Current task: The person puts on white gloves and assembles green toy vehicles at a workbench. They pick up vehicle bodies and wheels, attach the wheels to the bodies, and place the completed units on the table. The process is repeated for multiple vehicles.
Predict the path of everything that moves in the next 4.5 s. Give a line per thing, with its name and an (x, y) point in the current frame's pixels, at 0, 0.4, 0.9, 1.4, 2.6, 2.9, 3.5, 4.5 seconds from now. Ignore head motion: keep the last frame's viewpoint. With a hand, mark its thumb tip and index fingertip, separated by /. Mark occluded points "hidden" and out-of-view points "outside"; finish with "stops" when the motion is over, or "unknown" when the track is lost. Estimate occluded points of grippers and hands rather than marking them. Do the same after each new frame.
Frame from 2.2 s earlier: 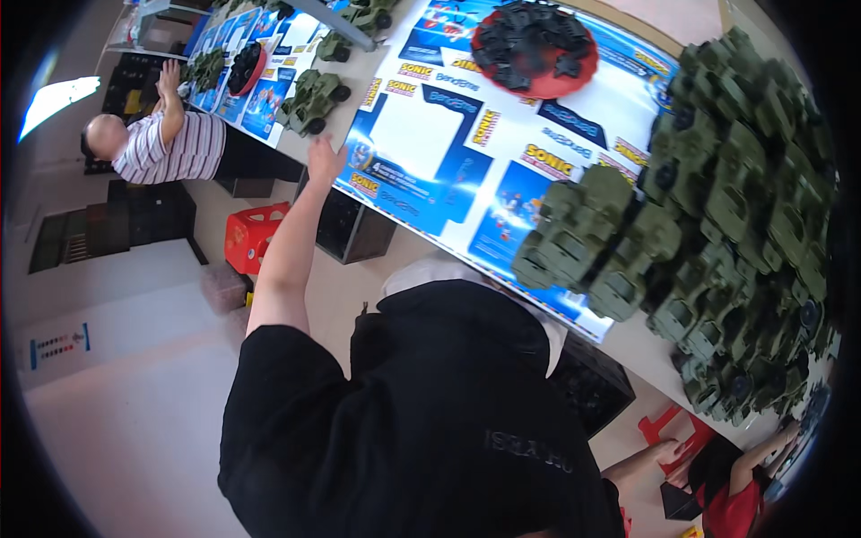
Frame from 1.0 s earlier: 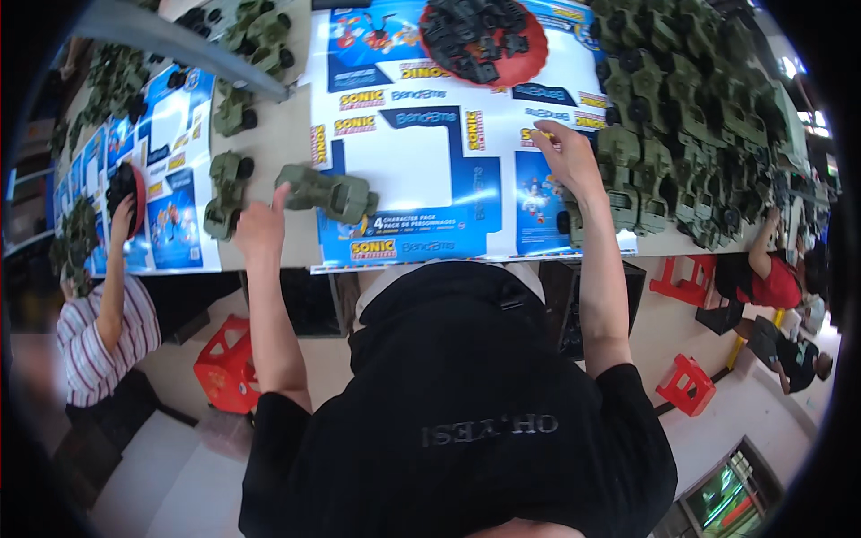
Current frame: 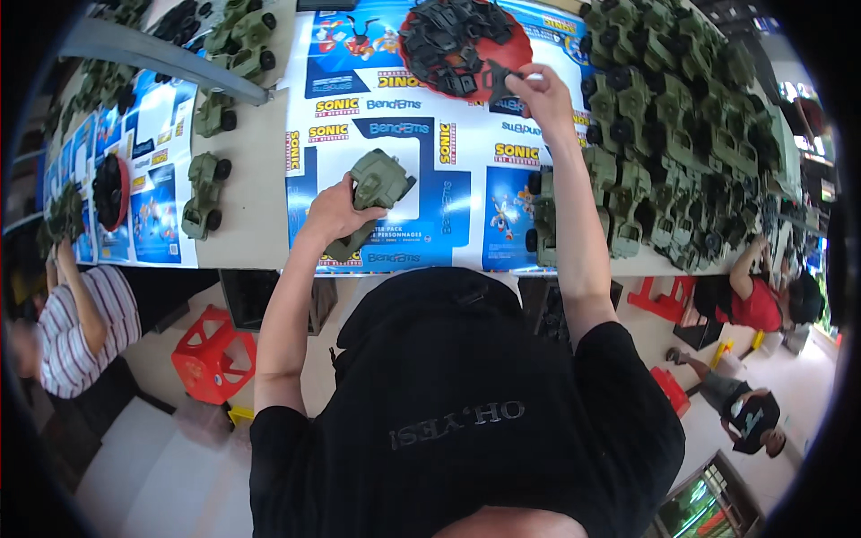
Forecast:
green toy vehicle: (369, 199) (415, 249) (413, 276) (381, 192) (370, 210) stops
black plastic part: (503, 85) (488, 191) (478, 232) hidden (460, 178) stops
plastic bag of white gloves: hidden (707, 436) (707, 436) (707, 436) (655, 431) (665, 439) (702, 451) (228, 259)
left hand: (387, 216)/(356, 181) (439, 276)/(415, 218) (440, 302)/(428, 234) (399, 208)/(374, 168) (579, 359)/(588, 347) (615, 396)/(629, 391) (589, 333)/(589, 328) (137, 263)/(138, 243)
right hand: (507, 81)/(517, 75) (505, 192)/(487, 186) (496, 206)/(466, 210) (458, 140)/(457, 153) (641, 421)/(644, 404) (635, 409)/(642, 393) (632, 329)/(634, 302) (351, 151)/(355, 137)

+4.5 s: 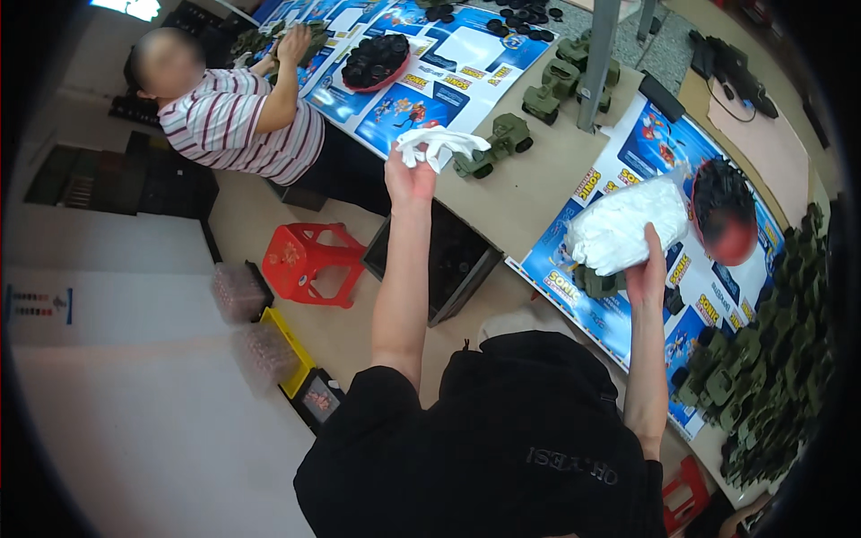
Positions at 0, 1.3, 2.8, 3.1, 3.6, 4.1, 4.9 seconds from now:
plastic bag of white gloves: (628, 226) (652, 220) (612, 209) (609, 211) (592, 196) stops
white glove: (439, 144) (352, 33) (352, 33) (352, 33) (352, 33) hidden hidden
white glove: hidden hidden (482, 135) (454, 102) (445, 105) (375, 102) (375, 102)
white glove: hidden hidden (531, 207) (526, 203) (526, 203) (526, 203) (564, 215)
left hand: (395, 139)/(413, 126) (597, 240)/(595, 238) (452, 111)/(464, 106) (420, 83)/(430, 81) (421, 88)/(440, 87) (490, 141)/(480, 132) (551, 205)/(573, 215)
right hand: (651, 226)/(643, 217) (665, 226)/(657, 223) (630, 199)/(626, 201) (632, 201)/(625, 205) (620, 196)/(652, 184) (603, 212)/(603, 207) (591, 231)/(580, 228)

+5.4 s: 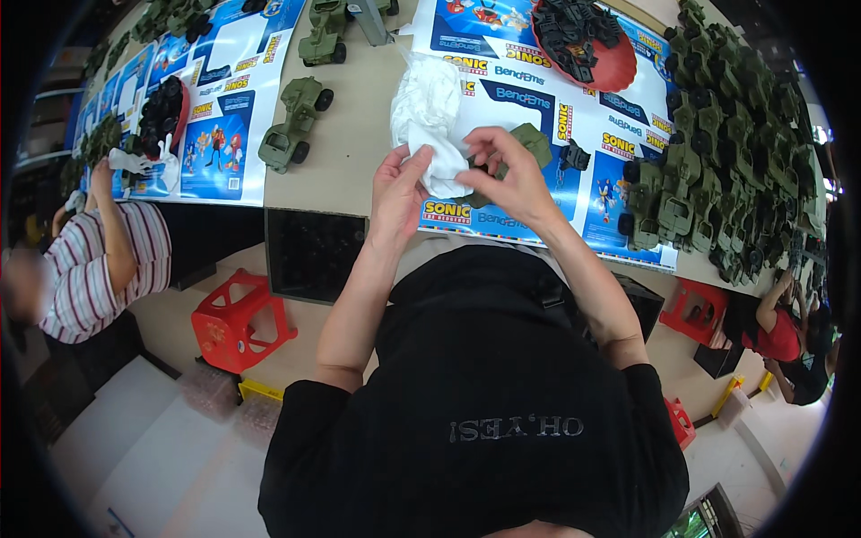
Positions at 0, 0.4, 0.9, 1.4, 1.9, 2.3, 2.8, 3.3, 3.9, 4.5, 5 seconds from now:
white glove: (439, 159) (472, 157) (494, 146) (567, 144) (567, 145) (572, 123) (559, 115) hidden hidden hidden hidden
left hand: (424, 148)/(425, 138) (457, 170)/(444, 151) (524, 187)/(529, 173) (560, 204)/(566, 196) (565, 186)/(572, 178) (588, 175)/(593, 167) (583, 168)/(587, 159) (595, 196)/(598, 188) (559, 148)/(579, 160) (586, 191)/(589, 203) (562, 112)/(551, 120)
right hand: (465, 158)/(469, 154) (502, 137)/(497, 141) (508, 175)/(497, 167) (572, 140)/(564, 130) (580, 141)/(565, 136) (567, 92)/(547, 90) (584, 80)/(544, 72) (542, 114)/(515, 93) (644, 112)/(541, 79) (552, 222)/(488, 142) (553, 98)/(610, 66)

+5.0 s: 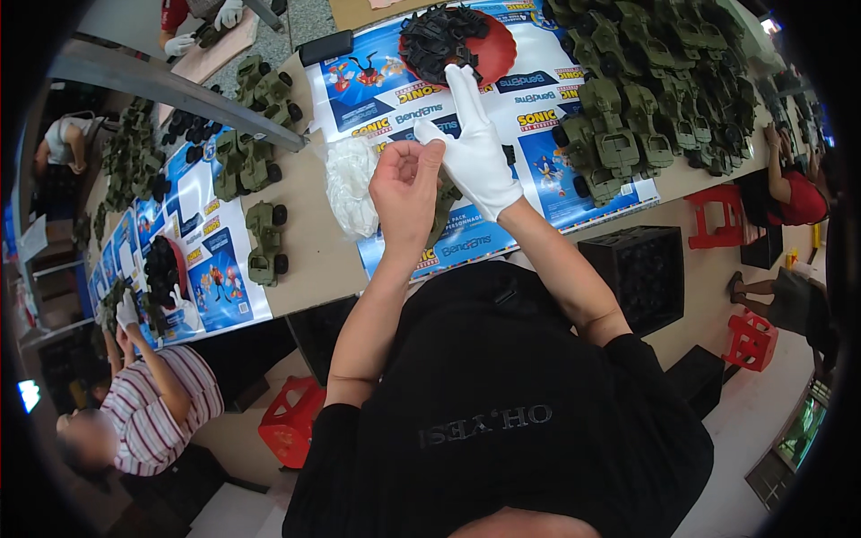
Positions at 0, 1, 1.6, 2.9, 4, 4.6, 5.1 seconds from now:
left hand: (425, 141)/(428, 150) (490, 184)/(479, 195) (482, 165)/(479, 180) (471, 143)/(491, 140) (493, 167)/(481, 168) (552, 228)/(525, 180) (531, 235)/(524, 234)
right hand: (416, 132)/(452, 70) (439, 128)/(481, 68) (572, 97)/(484, 55) (637, 153)/(492, 106) (521, 227)/(481, 100) (612, 92)/(525, 37) (472, 92)/(469, 138)

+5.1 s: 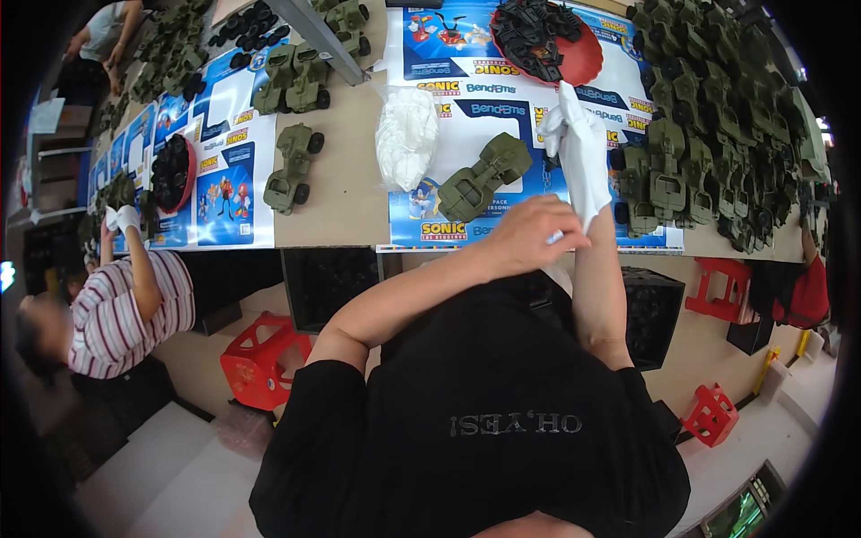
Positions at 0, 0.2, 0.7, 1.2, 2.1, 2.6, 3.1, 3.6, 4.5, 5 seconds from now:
plastic bag of white gloves: (406, 136) (406, 136) (406, 119) (405, 121) (401, 112) stops
white glove: hidden hidden hidden (369, 182) (411, 164) (441, 193) (377, 164) (424, 167) (423, 137) (419, 142)
left hand: (578, 242)/(571, 239) (434, 175)/(424, 170) (409, 143)/(397, 133) (353, 186)/(363, 173) (374, 170)/(393, 162) (404, 184)/(422, 163) (342, 152)/(376, 128) (416, 170)/(432, 155) (408, 123)/(413, 122) (432, 162)/(437, 169)
right hand: (570, 87)/(550, 128) (500, 115)/(505, 136) (429, 154)/(430, 154) (443, 124)/(444, 123) (423, 133)/(414, 111) (471, 136)/(436, 166) (382, 178)/(373, 167) (436, 185)/(440, 172) (424, 119)/(437, 130) (442, 149)/(439, 136)

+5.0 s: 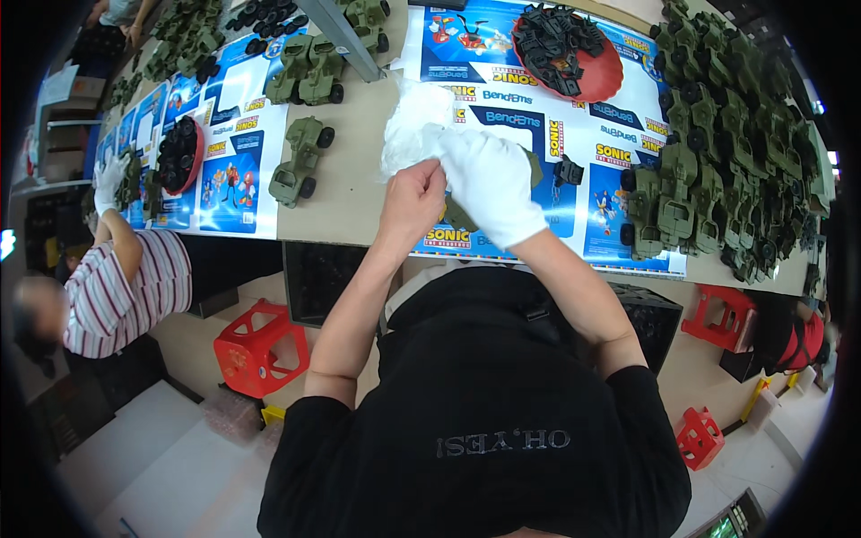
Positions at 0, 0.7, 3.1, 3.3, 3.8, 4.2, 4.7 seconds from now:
left hand: (441, 169)/(446, 177) (422, 130)/(425, 113) (446, 155)/(447, 130) (428, 168)/(423, 136) (387, 159)/(379, 123) (380, 131)/(368, 93) (318, 132)/(343, 118)
right hand: (453, 158)/(451, 144) (415, 230)/(405, 219) (443, 109)/(444, 89) (437, 116)/(431, 114) (428, 116)/(415, 118) (408, 191)/(403, 191) (369, 204)/(372, 200)

